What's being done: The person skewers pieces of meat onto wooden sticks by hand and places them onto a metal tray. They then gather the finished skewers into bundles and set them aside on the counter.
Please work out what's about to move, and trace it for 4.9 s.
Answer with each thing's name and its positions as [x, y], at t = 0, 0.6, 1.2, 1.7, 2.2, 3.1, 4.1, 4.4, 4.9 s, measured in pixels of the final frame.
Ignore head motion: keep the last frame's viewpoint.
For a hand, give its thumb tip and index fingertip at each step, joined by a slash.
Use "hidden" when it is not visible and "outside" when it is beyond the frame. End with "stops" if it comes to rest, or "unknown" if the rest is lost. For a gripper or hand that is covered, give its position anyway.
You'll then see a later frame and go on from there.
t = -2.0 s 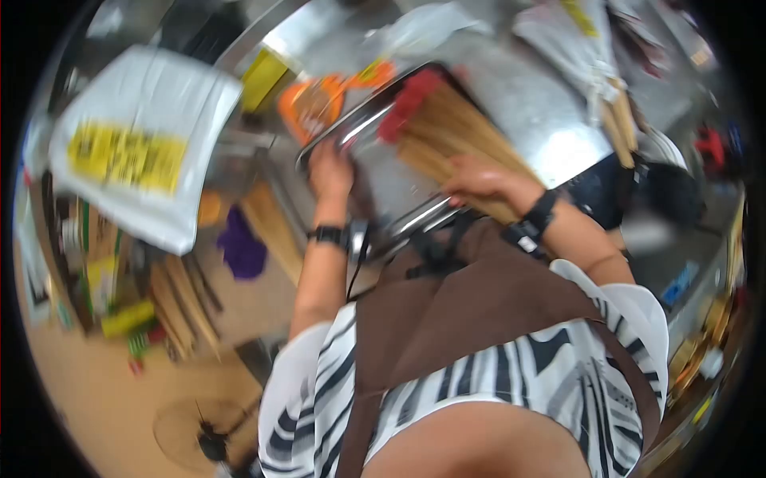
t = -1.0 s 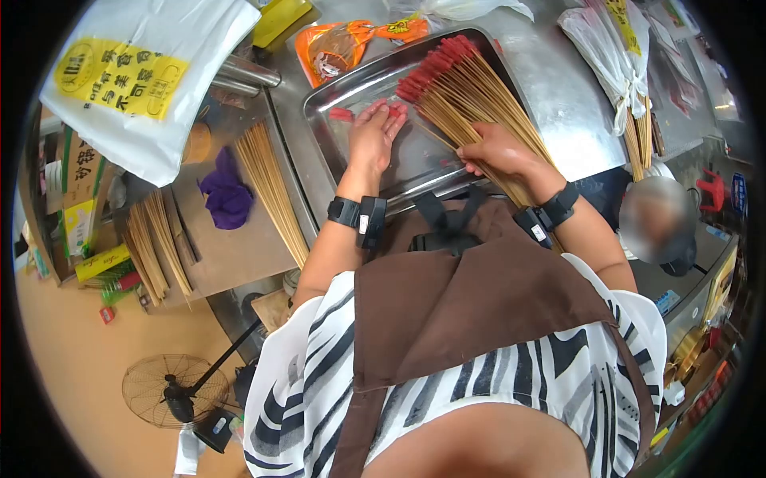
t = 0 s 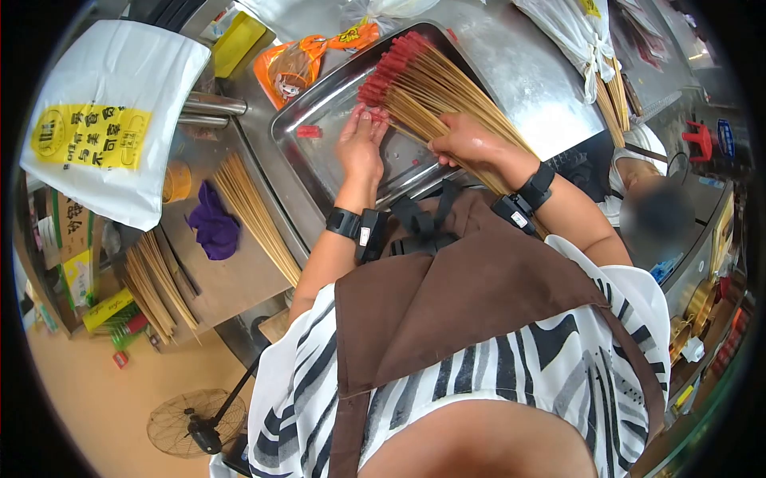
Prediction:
bunch of wooden skewers: [448, 142] [450, 141] [427, 139] [448, 152] [443, 146] stops
small red meat piece: [309, 131] [309, 131] [309, 131] [309, 131] [310, 126] [324, 133] [324, 136] [323, 139] [323, 131]
left hand: [364, 114]/[364, 104] [376, 116]/[378, 107] [375, 120]/[376, 117] [329, 141]/[329, 133] [320, 132]/[300, 122] [334, 138]/[316, 126] [335, 140]/[317, 132] [334, 140]/[318, 134] [326, 156]/[320, 142]

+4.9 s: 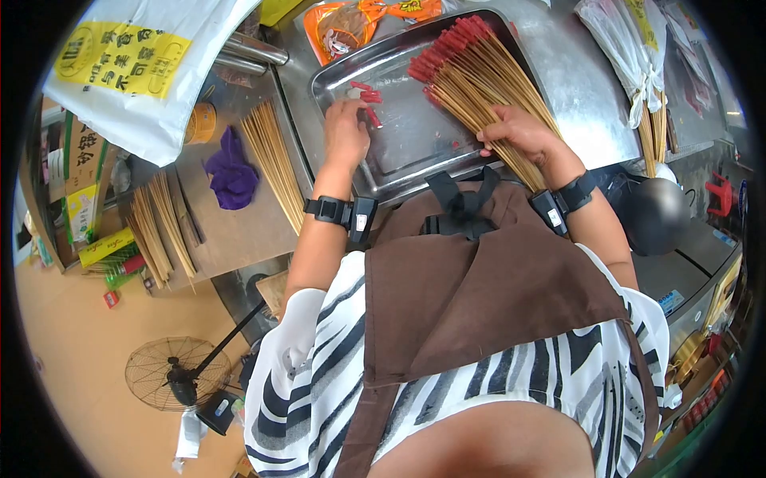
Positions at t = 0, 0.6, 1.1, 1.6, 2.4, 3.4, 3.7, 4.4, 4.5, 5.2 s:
small red meat piece: [373, 117] [400, 110] [415, 94] [420, 90] [431, 95] [433, 100] [434, 102] [432, 102] stops
left hand: [366, 120]/[363, 104] [395, 101]/[395, 90] [403, 89]/[403, 79] [407, 85]/[404, 73] [423, 93]/[416, 83] [420, 95]/[421, 92] [422, 95]/[423, 91] [436, 91]/[436, 81] [440, 90]/[440, 84] [374, 109]/[373, 96]

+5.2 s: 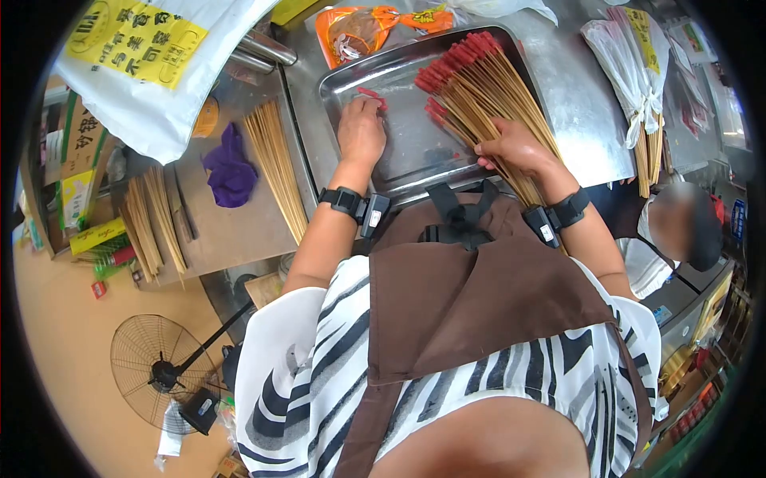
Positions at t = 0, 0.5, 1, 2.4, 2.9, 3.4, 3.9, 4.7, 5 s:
small red meat piece: [382, 109] [412, 107] [428, 104] [434, 98] [437, 96] [441, 100] [440, 99] hidden hidden
small red meat piece: [380, 100] [380, 100] [380, 100] [380, 100] [380, 100] [380, 100] [396, 98] [424, 96] [429, 95]
left hand: [380, 116]/[380, 104] [403, 100]/[407, 91] [415, 98]/[416, 87] [434, 102]/[436, 92] [434, 103]/[431, 89] [437, 112]/[440, 111] [381, 107]/[385, 99] [412, 94]/[412, 85] [417, 94]/[415, 84]

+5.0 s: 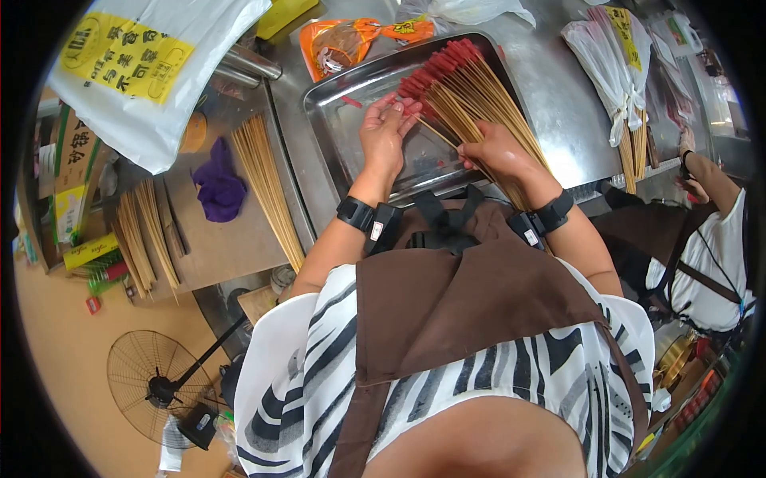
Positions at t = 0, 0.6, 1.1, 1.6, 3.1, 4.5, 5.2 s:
small red meat piece: [409, 105] [422, 115] [416, 106] [424, 101] [419, 111] hidden hidden
thin red meat strip: [352, 102] [352, 102] [352, 102] [352, 102] hidden [415, 101] [427, 106]
left hand: [398, 104]/[397, 95] [413, 114]/[411, 105] [413, 111]/[411, 103] [425, 103]/[423, 92] [350, 110]/[354, 100] [407, 98]/[404, 84] [420, 104]/[419, 92]

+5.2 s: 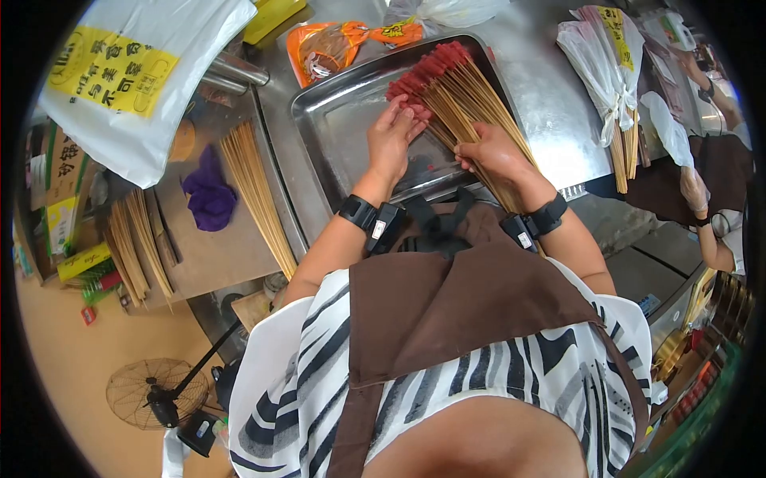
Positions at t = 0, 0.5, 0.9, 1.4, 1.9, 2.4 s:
bunch of wooden skewers: [476, 151] [466, 138] [460, 135] [459, 135] [469, 147] [476, 156]
thin red meat strip: [416, 111] [418, 110] [413, 108] [416, 111] [411, 116] [404, 121]
left hand: [409, 110]/[408, 97] [409, 112]/[406, 99] [402, 108]/[404, 99] [406, 111]/[408, 103] [406, 114]/[405, 105] [452, 153]/[458, 149]

